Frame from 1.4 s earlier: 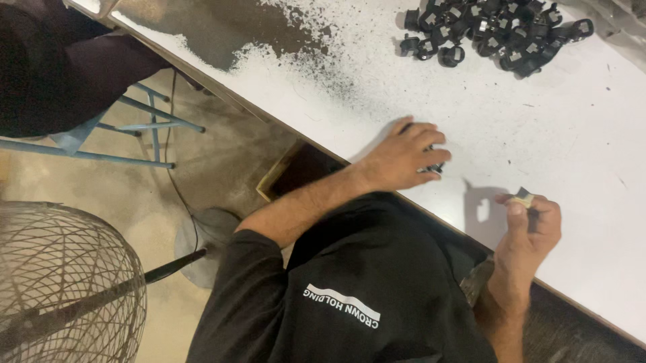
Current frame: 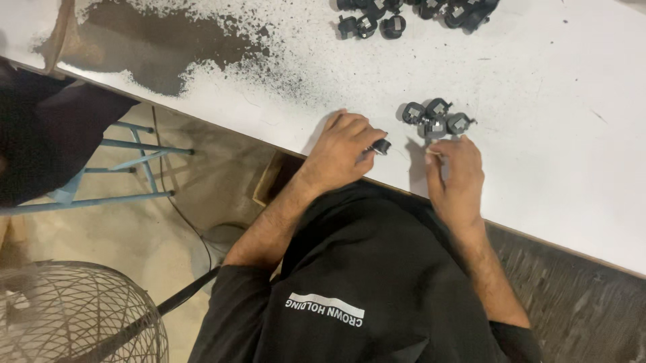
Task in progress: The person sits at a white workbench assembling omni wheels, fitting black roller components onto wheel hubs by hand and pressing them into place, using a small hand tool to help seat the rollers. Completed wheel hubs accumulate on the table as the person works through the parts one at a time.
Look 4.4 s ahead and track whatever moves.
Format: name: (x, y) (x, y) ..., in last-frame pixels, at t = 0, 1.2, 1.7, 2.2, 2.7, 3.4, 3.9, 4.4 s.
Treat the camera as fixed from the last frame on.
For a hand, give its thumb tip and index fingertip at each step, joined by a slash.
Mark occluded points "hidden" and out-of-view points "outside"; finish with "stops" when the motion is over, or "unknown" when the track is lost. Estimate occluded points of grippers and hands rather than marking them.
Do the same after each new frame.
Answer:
small blade tool with taped handle: (432, 149) (437, 155) (443, 156) (441, 185) (423, 197) (419, 198) (418, 200) (419, 187)
black roller piece with metal insert: (381, 147) (417, 167) (422, 167) (417, 165) stops
left hand: (371, 156)/(382, 137) (407, 177)/(414, 169) (388, 188)/(393, 177) (409, 197)/(408, 178) (400, 178)/(402, 169) (400, 176)/(399, 171) (399, 178)/(399, 172) (397, 178)/(397, 164)
right hand: (430, 156)/(433, 150) (412, 183)/(428, 165) (416, 180)/(434, 167) (436, 194)/(454, 183) (416, 190)/(423, 184) (412, 192)/(418, 186) (414, 191)/(418, 191) (430, 194)/(427, 186)

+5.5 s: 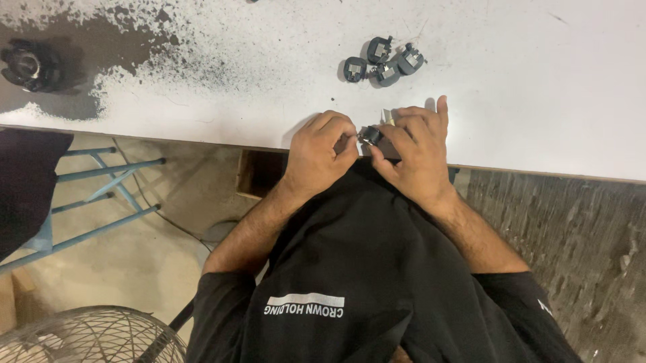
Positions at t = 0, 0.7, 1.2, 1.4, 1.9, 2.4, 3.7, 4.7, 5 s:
small blade tool with taped handle: (388, 119) (390, 158) (449, 107) (420, 116) (402, 111) (415, 118) (391, 165) (402, 109) (399, 113)
black roller piece with metal insert: (370, 135) (372, 137) (442, 81) (484, 67) stops
black roller piece with metal insert: (354, 70) (354, 70) (354, 70) (354, 81) (384, 127) stops
left hand: (353, 140)/(349, 135) (365, 142)/(358, 139) (338, 84)/(352, 45) (354, 93)/(357, 66) (375, 144)/(363, 121) (370, 142)/(368, 135) (370, 139)/(369, 134) (360, 130)/(367, 111) (363, 139)/(365, 130)
right hand: (374, 150)/(379, 128) (379, 151)/(384, 147) (449, 116)/(453, 107) (421, 136)/(411, 127) (382, 147)/(390, 118) (394, 141)/(399, 126) (387, 158)/(390, 157) (381, 141)/(391, 120) (379, 146)/(389, 126)

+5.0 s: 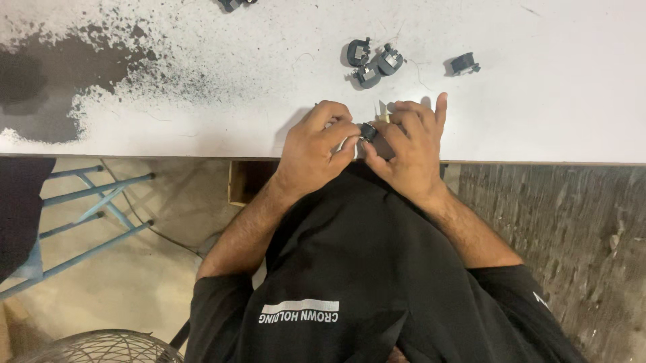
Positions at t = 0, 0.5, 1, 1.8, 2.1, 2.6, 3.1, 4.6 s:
small blade tool with taped handle: (384, 113) (383, 114) (386, 158) (383, 158) (406, 137) (402, 111) (385, 115) (381, 164)
black roller piece with metal insert: (367, 132) (366, 134) (368, 134) (367, 136) (395, 112) (457, 73) stops
black roller piece with metal insert: (366, 75) (366, 75) (366, 75) (366, 75) (366, 75) (362, 109) (365, 129) (363, 128)
left hand: (350, 141)/(352, 132) (352, 136)/(350, 130) (354, 144)/(347, 141) (355, 145)/(348, 144) (369, 126)/(358, 118) (368, 123)/(361, 101) (355, 142)/(353, 136) (354, 141)/(352, 136)
right hand: (367, 146)/(375, 126) (369, 150)/(374, 127) (378, 157)/(381, 149) (375, 155)/(378, 150) (403, 132)/(400, 122) (391, 144)/(393, 125) (368, 144)/(380, 126) (374, 155)/(377, 152)

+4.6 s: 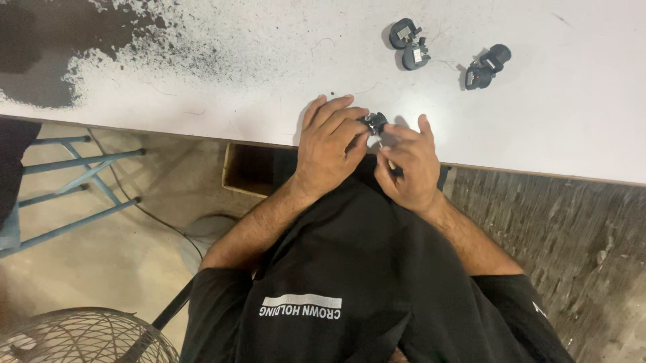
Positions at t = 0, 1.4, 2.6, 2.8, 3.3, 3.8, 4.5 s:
small blade tool with taped handle: (389, 161) (393, 113) (385, 155) (386, 154) (466, 108) (405, 103) (405, 109)
black roller piece with metal insert: (376, 123) (372, 129) (374, 134) (376, 132) (462, 82) stops
black roller piece with metal insert: (415, 56) (415, 56) (415, 56) (415, 56) (415, 56) (379, 118) (378, 123)
left hand: (363, 135)/(362, 130) (351, 134)/(350, 132) (361, 141)/(351, 140) (362, 143)/(352, 142) (408, 85)/(390, 51) (384, 133)/(374, 107) (365, 137)/(361, 130)
right hand: (382, 152)/(387, 149) (373, 144)/(383, 127) (376, 150)/(382, 145) (377, 148)/(382, 143) (456, 109)/(462, 99) (395, 143)/(397, 117) (386, 138)/(393, 123)

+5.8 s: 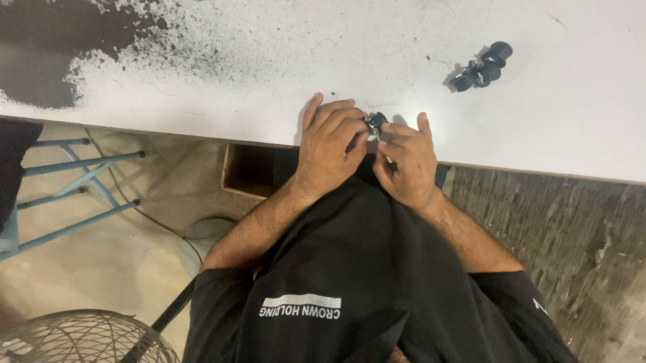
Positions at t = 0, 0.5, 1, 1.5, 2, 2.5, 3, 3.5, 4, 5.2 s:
small blade tool with taped handle: (388, 158) (388, 150) (393, 104) (389, 107) (399, 116) (391, 153) (399, 153) (410, 104) (466, 92) (392, 144)
black roller piece with metal insert: (376, 123) (374, 122) (375, 122) (377, 127) (377, 126) (381, 129) (391, 125) (437, 102) (488, 77) (488, 77)
black roller piece with metal insert: outside outside outside outside outside outside outside outside (415, 46) (380, 117)
left hand: (363, 135)/(363, 129) (360, 136)/(360, 129) (357, 127)/(356, 120) (368, 129)/(366, 126) (363, 132)/(353, 129) (371, 136)/(363, 134) (381, 138)/(374, 133) (358, 71)/(380, 31) (410, 63)/(415, 34) (369, 133)/(368, 124)
right hand: (381, 147)/(383, 147) (383, 142)/(383, 139) (376, 137)/(385, 116) (373, 141)/(384, 121) (384, 139)/(391, 126) (382, 147)/(389, 141) (392, 143)/(396, 137) (421, 108)/(426, 104) (458, 100)/(469, 90) (385, 143)/(390, 134)

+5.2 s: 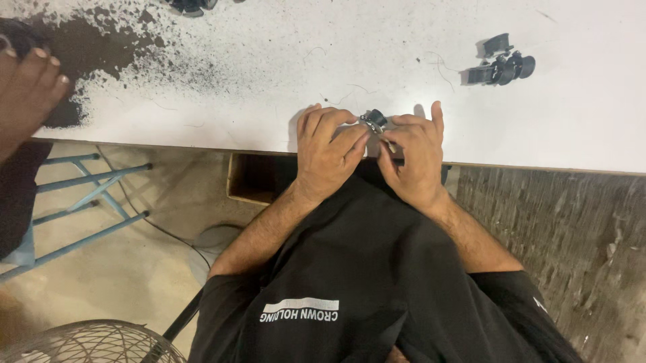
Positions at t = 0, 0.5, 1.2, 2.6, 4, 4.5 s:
small blade tool with taped handle: (390, 146) (386, 151) (387, 156) (388, 106) (417, 81) hidden
left hand: (366, 137)/(364, 128) (369, 137)/(367, 133) (361, 135)/(360, 129) (355, 126)/(351, 121) (319, 126)/(318, 121) (295, 131)/(295, 126)
right hand: (383, 145)/(387, 137) (379, 145)/(383, 140) (381, 147)/(381, 144) (372, 140)/(379, 118) (427, 85)/(428, 81) (542, 36)/(544, 25)

